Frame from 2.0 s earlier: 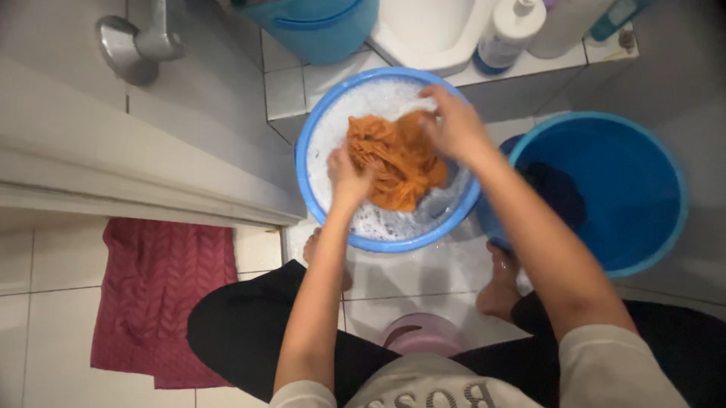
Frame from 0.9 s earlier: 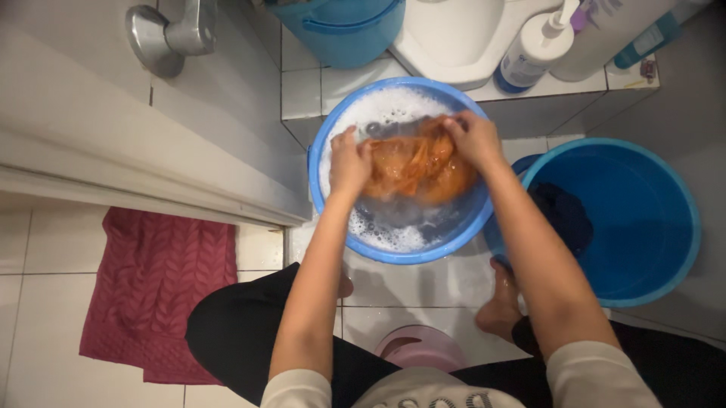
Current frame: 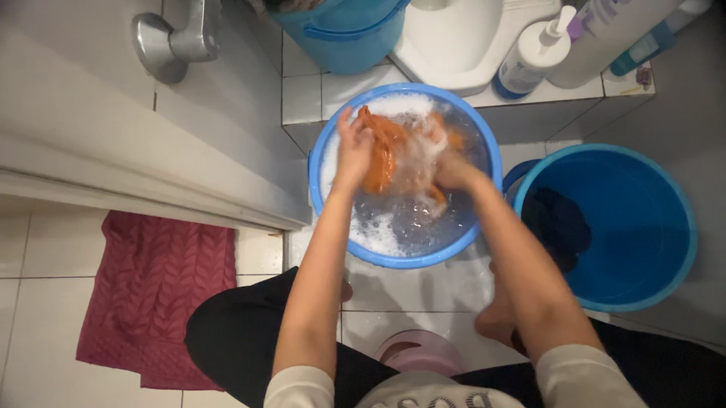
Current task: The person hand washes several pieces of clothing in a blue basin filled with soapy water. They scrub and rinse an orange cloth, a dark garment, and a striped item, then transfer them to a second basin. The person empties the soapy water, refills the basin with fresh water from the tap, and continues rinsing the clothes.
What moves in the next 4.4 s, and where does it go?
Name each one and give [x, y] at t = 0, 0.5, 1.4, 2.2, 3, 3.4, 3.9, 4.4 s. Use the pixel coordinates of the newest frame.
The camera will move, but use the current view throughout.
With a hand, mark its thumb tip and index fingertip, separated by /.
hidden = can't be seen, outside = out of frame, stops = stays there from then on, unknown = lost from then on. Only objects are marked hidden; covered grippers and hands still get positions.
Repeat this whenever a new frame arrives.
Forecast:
orange cloth: [397, 156] [414, 147] [415, 149] [427, 170] [412, 150] [406, 150] [406, 160] [419, 146]
left hand: [372, 131]/[358, 114] [406, 206]/[399, 176] [360, 141]/[353, 133] [435, 209]/[426, 172] [359, 141]/[368, 136] [387, 178]/[383, 160] [359, 181]/[366, 180] [390, 78]/[404, 72]
right hand: [428, 166]/[428, 159] [422, 194]/[434, 172] [455, 135]/[456, 104] [436, 163]/[432, 138] [491, 108]/[463, 103] [419, 186]/[420, 154] [445, 192]/[439, 183] [462, 117]/[472, 77]

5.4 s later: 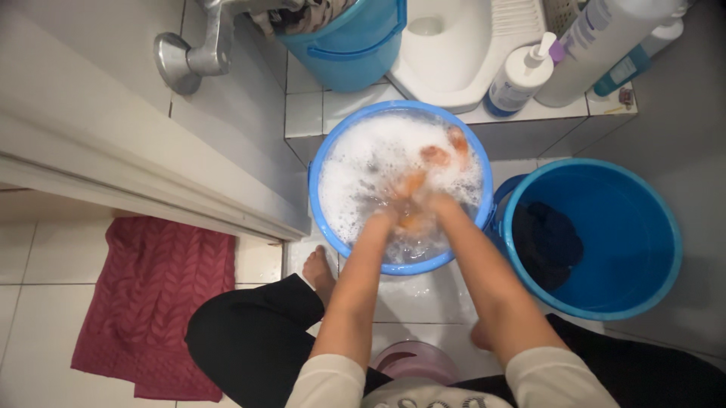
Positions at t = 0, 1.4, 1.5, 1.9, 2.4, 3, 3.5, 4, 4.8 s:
orange cloth: [415, 187] [445, 154] [459, 125] [423, 133] [433, 172] [531, 150] [531, 149] [521, 175] [490, 179]
left hand: [413, 216]/[401, 199] [461, 106]/[461, 90] [489, 95]/[488, 60] [357, 169]/[357, 128] [378, 142]/[428, 125] [542, 152]/[558, 140] [518, 164]/[534, 137] [526, 173]/[529, 163] [490, 158]/[491, 145]
right hand: [412, 206]/[408, 195] [484, 167]/[476, 144] [441, 203]/[461, 133] [471, 107]/[483, 88] [451, 210]/[442, 204] [496, 164]/[509, 133] [529, 144]/[527, 138] [536, 115]/[523, 111] [501, 131]/[518, 110]

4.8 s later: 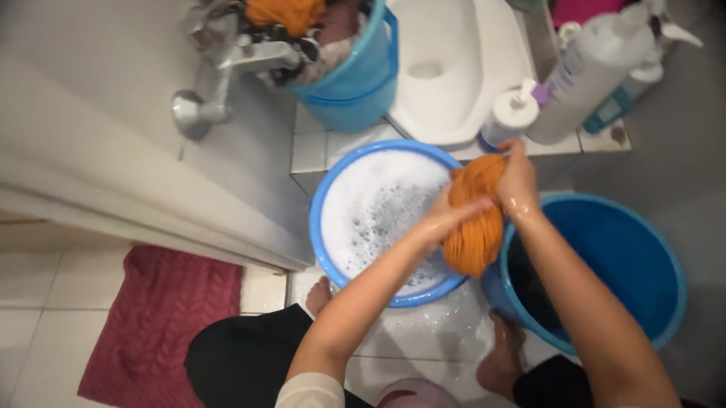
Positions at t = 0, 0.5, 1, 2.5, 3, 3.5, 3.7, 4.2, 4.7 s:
orange cloth: [475, 215] [317, 6] hidden hidden hidden hidden hidden hidden hidden
navy blue garment: [563, 271] [563, 271] [563, 271] [465, 200] [405, 223] [398, 212] [407, 205] [421, 210] [409, 225]
left hand: [471, 195]/[475, 182] outside [332, 35]/outside [413, 232]/[409, 211] [391, 255]/[388, 244] [361, 217]/[365, 200] [396, 240]/[397, 220] [395, 269]/[390, 263] [411, 187]/[412, 187]
right hand: [484, 169]/[500, 150] [534, 140]/[543, 117] [598, 231]/[597, 233] [492, 210]/[509, 185] [410, 238]/[406, 214] [423, 198]/[423, 189] [428, 179]/[434, 170] [413, 252]/[418, 234] [428, 220]/[448, 185]

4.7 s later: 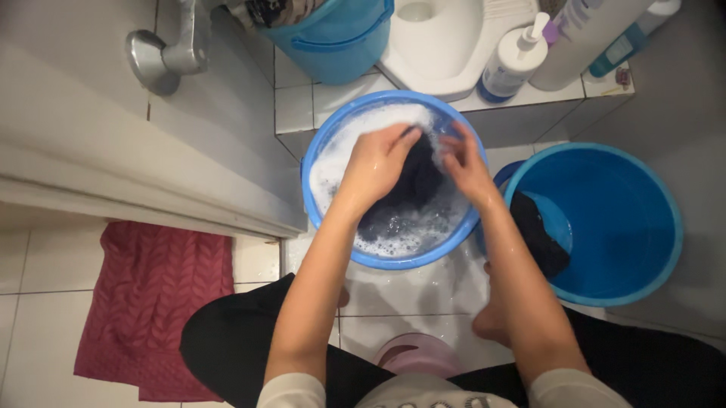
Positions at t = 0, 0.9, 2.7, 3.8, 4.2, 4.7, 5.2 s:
navy blue garment: [411, 179] [416, 163] hidden hidden hidden hidden hidden
dark grey garment: [538, 236] [538, 236] [538, 236] [532, 234] [641, 180] [450, 164] [391, 159]
left hand: [413, 136]/[413, 136] [386, 130]/[412, 133] outside [410, 217]/[414, 210] [448, 224]/[447, 202] [362, 158]/[360, 154] [389, 214]/[385, 200]
right hand: [427, 173]/[447, 134] [413, 177]/[414, 157] [578, 141]/[573, 142] [527, 225]/[538, 228] [611, 195]/[604, 201] [474, 133]/[471, 123] [411, 187]/[405, 158]

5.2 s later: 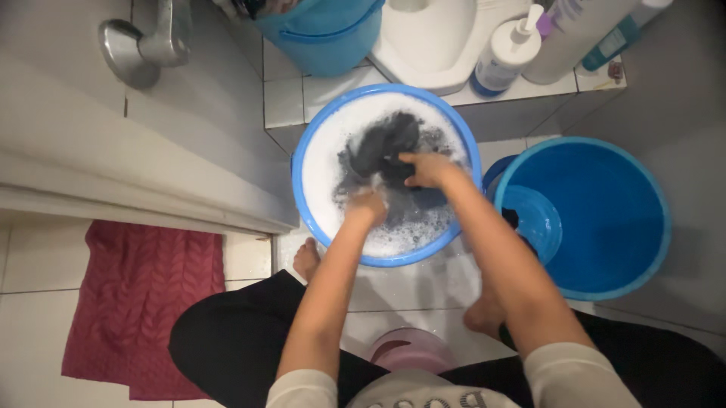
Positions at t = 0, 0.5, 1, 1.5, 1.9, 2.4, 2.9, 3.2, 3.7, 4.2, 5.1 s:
dark grey garment: [388, 156] [391, 170] [401, 161] [386, 149] [379, 151] [396, 169] [396, 166] [401, 198] [450, 171] [390, 189] [389, 183]
left hand: [385, 213]/[381, 199] [398, 210]/[391, 205] [376, 174]/[367, 159] [383, 215]/[376, 204] [356, 174]/[357, 174] [405, 193]/[388, 161] [385, 207]/[378, 204] [407, 175]/[404, 148] [399, 70]/[406, 53] [346, 175]/[344, 167] [357, 196]/[358, 187]
right hand: [407, 185]/[401, 156] [403, 196]/[404, 177] [434, 118]/[440, 106] [407, 171]/[409, 143] [406, 190]/[412, 180] [402, 150]/[402, 132] [406, 193]/[405, 180] [404, 171]/[396, 160] [547, 21]/[553, 23] [439, 170]/[441, 136] [437, 160]/[442, 155]

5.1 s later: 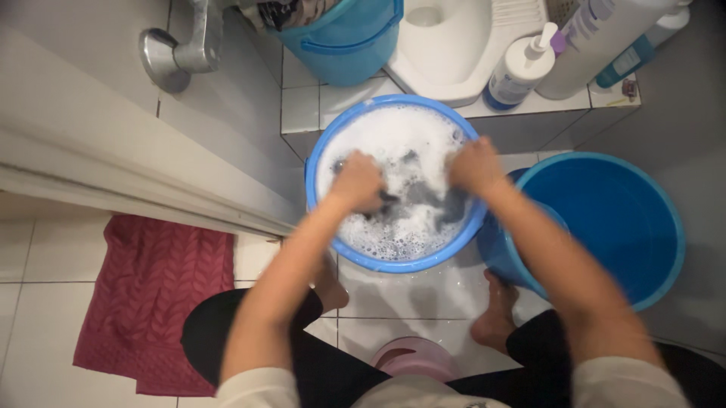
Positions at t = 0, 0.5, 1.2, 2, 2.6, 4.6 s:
dark grey garment: [406, 190] [414, 162] [443, 151] [414, 170] [450, 179] hidden
left hand: [373, 201]/[374, 192] [426, 133]/[409, 93] [415, 149]/[402, 128] [390, 156]/[432, 139] [470, 186]/[476, 177] [414, 208]/[408, 198]
right hand: [453, 171]/[457, 166] [418, 121]/[409, 90] [517, 138]/[520, 110] [454, 221]/[434, 215] [465, 184]/[439, 201] outside

